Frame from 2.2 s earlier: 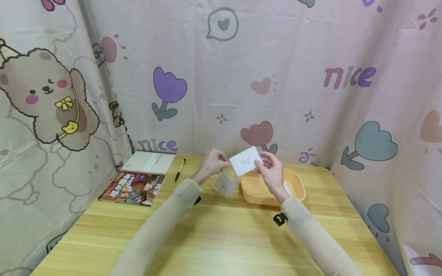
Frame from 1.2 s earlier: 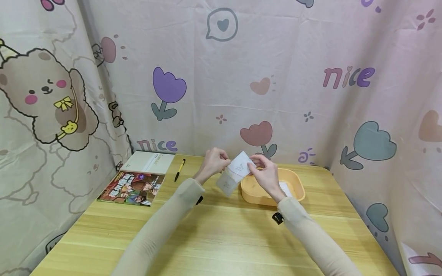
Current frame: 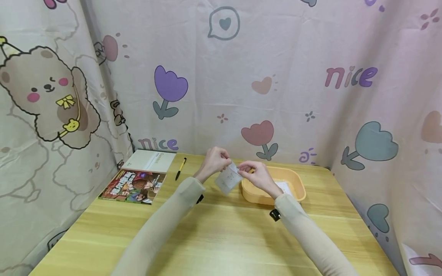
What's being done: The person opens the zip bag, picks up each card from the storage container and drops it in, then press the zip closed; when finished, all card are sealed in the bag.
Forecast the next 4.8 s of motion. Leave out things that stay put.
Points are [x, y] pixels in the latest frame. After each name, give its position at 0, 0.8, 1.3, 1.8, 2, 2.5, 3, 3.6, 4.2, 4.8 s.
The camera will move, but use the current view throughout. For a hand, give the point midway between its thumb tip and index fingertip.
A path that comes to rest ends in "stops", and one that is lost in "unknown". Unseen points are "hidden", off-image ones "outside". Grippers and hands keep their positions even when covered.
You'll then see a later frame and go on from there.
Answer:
right hand: [234, 172] [231, 174] [233, 171] [248, 171] [256, 172] [268, 175] [273, 186] [274, 191] stops

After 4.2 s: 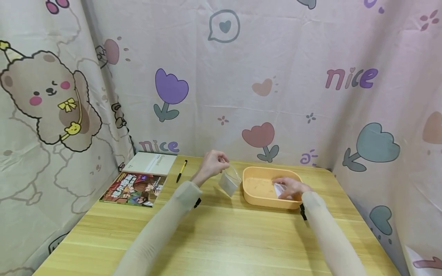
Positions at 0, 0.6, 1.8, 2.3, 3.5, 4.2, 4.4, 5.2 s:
white paper card: [280, 191] [282, 190] [265, 178] [258, 172] [247, 158] [243, 165] [240, 168] [233, 178]
right hand: [273, 193] [273, 192] [266, 169] [261, 164] [255, 155] [249, 159] [245, 161] [237, 170]

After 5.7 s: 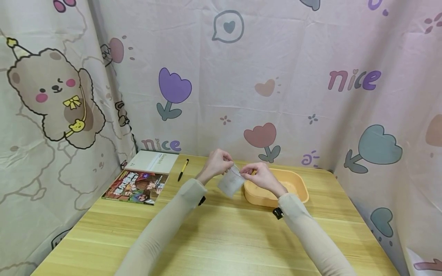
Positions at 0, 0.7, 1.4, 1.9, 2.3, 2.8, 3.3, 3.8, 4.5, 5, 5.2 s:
white paper card: [232, 180] [229, 183] [231, 182] [241, 184] [239, 188] [234, 189] [234, 191] [236, 192] stops
left hand: [228, 165] [227, 164] [224, 161] [227, 166] [230, 171] [232, 173] [232, 174] [232, 175] [229, 174] [227, 172] [226, 172]
right hand: [236, 175] [235, 175] [237, 170] [244, 167] [241, 170] [236, 173] [233, 175] [235, 175] [237, 173] [241, 172] [241, 173]

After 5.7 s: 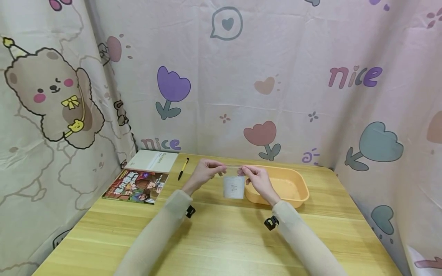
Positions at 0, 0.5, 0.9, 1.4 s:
clear zip bag: [234, 183] [226, 180] [222, 179] [219, 184]
white paper card: [234, 187] [226, 185] [222, 182] [218, 187]
left hand: [221, 168] [216, 165] [213, 163] [207, 167]
right hand: [236, 169] [229, 166] [226, 165] [223, 169]

